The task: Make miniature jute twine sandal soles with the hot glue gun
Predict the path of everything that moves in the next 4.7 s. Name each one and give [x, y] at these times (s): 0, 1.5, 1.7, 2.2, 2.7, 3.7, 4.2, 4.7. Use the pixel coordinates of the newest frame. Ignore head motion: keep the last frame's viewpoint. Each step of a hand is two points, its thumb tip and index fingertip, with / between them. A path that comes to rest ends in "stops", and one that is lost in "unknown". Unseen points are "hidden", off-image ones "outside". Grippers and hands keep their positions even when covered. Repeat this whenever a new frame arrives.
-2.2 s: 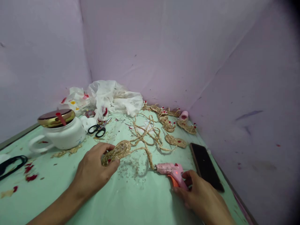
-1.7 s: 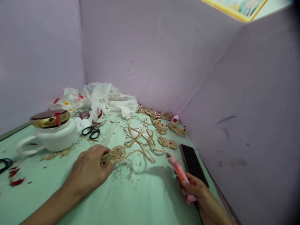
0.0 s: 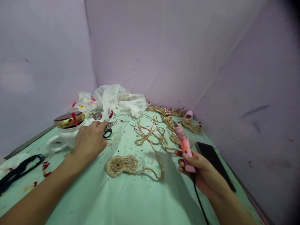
pink hot glue gun: [185, 145] [167, 159] [167, 159] [170, 155] [171, 152] [171, 151] [170, 151] [186, 143]
coiled jute sandal sole with trailing twine: [122, 166] [128, 150] [128, 150] [128, 151] [129, 152] [131, 154] [131, 155] [121, 141]
left hand: [103, 131]/[106, 127] [125, 156]/[129, 143] [125, 156]/[129, 144] [124, 157]/[130, 144] [124, 156]/[131, 146] [120, 157]/[136, 146] [121, 157]/[136, 147] [127, 147]/[121, 136]
right hand: [181, 154]/[179, 151] [171, 168]/[165, 169] [170, 168]/[166, 171] [173, 163]/[170, 167] [174, 161]/[168, 165] [174, 159]/[173, 169] [174, 158]/[175, 171] [188, 147]/[186, 157]

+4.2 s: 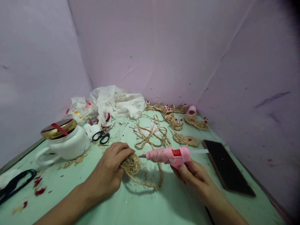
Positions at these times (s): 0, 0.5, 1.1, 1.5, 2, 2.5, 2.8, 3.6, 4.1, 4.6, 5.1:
pink hot glue gun: [173, 157] [190, 146] [183, 153] [183, 155] [179, 160] stops
coiled jute sandal sole with trailing twine: [130, 163] [118, 148] [112, 147] [113, 149] [122, 153] [126, 161] [128, 165] [130, 174] [131, 174] [131, 174] [130, 172]
left hand: [118, 166]/[135, 153] [124, 154]/[118, 142] [117, 143]/[116, 139] [121, 143]/[119, 138] [126, 161]/[124, 145] [125, 171]/[129, 154] [126, 175]/[131, 160] [127, 182]/[136, 169] [125, 183]/[135, 169] [127, 181]/[135, 168] [125, 179]/[134, 165]
right hand: [178, 165]/[180, 180] [193, 149]/[192, 161] [190, 158]/[191, 173] [185, 159]/[190, 170] [192, 153]/[190, 149] [147, 167]/[148, 172] [151, 171]/[151, 175] [147, 172]/[147, 175] [151, 166]/[155, 181] [157, 178]/[162, 193] [156, 174]/[160, 186]

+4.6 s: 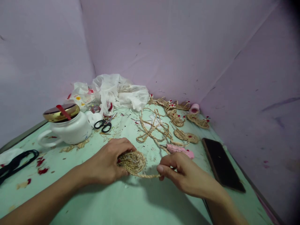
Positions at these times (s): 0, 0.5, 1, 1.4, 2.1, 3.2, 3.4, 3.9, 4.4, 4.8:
coiled jute sandal sole with trailing twine: [132, 162] [131, 160] [132, 160] [132, 163] [135, 172] [137, 173] [133, 165] [130, 162] stops
left hand: [129, 169]/[137, 157] [126, 166]/[136, 154] [126, 166]/[135, 155] [128, 170]/[136, 157] [128, 174]/[143, 167] [126, 169]/[141, 164] [121, 164]/[128, 164] [130, 162]/[122, 165] [126, 163]/[122, 165] [130, 165]/[122, 165]
right hand: [157, 168]/[161, 182] [157, 165]/[159, 176] [156, 167]/[159, 171] [154, 159]/[155, 162] [151, 164]/[145, 165] [148, 169]/[146, 167] [145, 171]/[144, 173] [135, 176]/[134, 179] [138, 175]/[139, 176] [141, 182]/[140, 175]

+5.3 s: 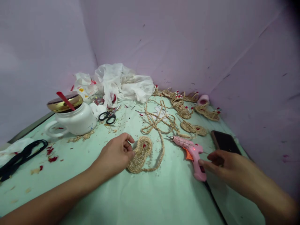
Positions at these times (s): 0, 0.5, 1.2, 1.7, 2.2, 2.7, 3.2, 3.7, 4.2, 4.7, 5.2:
pink hot glue gun: [193, 150] [210, 149] [182, 167] [178, 169] [179, 166] [184, 165] [187, 165] [190, 163] [195, 161] stops
coiled jute sandal sole with trailing twine: [140, 154] [139, 148] [139, 140] [140, 140] [140, 141] [141, 141] [141, 143] [141, 143] stops
left hand: [136, 153]/[135, 145] [141, 152]/[139, 147] [140, 143]/[138, 138] [141, 144]/[138, 139] [141, 144]/[139, 139] [141, 144]/[139, 140] [142, 145]/[140, 140] [142, 145]/[140, 141] stops

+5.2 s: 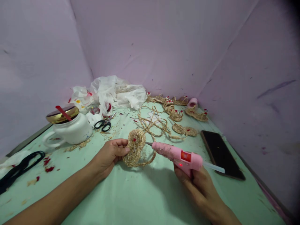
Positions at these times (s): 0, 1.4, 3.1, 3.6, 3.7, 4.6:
pink hot glue gun: [182, 158] [188, 152] [190, 156] stops
coiled jute sandal sole with trailing twine: [135, 148] [126, 141] [134, 161] [136, 159] [137, 159] [135, 157]
left hand: [134, 150]/[133, 146] [125, 143]/[126, 137] [129, 161]/[131, 162] [135, 172]/[135, 153] [134, 170]/[136, 150] [131, 164]/[131, 155]
right hand: [177, 169]/[174, 171] [184, 156]/[193, 166] [142, 164]/[148, 168] [144, 165]/[148, 169] [145, 165]/[147, 167] [146, 165]/[147, 166]

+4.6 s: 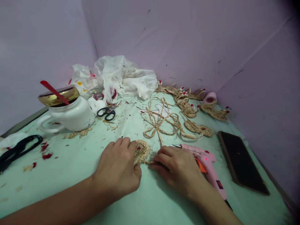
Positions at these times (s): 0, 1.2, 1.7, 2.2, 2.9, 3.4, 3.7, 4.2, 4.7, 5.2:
coiled jute sandal sole with trailing twine: [141, 153] [141, 153] [140, 155] [133, 158] [133, 159] [133, 157] [141, 154] [149, 147] [156, 157] [138, 143]
left hand: [136, 161]/[136, 150] [136, 161]/[136, 155] [138, 166]/[140, 153] [130, 149]/[131, 154] [129, 151]/[130, 155] [128, 142]/[132, 141] [138, 170]/[140, 148] [143, 152]/[138, 126] [127, 131]/[125, 125] [135, 151]/[139, 148]
right hand: [153, 163]/[154, 164] [154, 151]/[153, 152] [149, 164]/[144, 160] [143, 166]/[139, 168] [143, 165]/[139, 168] [166, 150]/[164, 142] [188, 135]/[188, 129] [154, 152]/[154, 147] [169, 168]/[157, 150] [163, 156]/[144, 197]

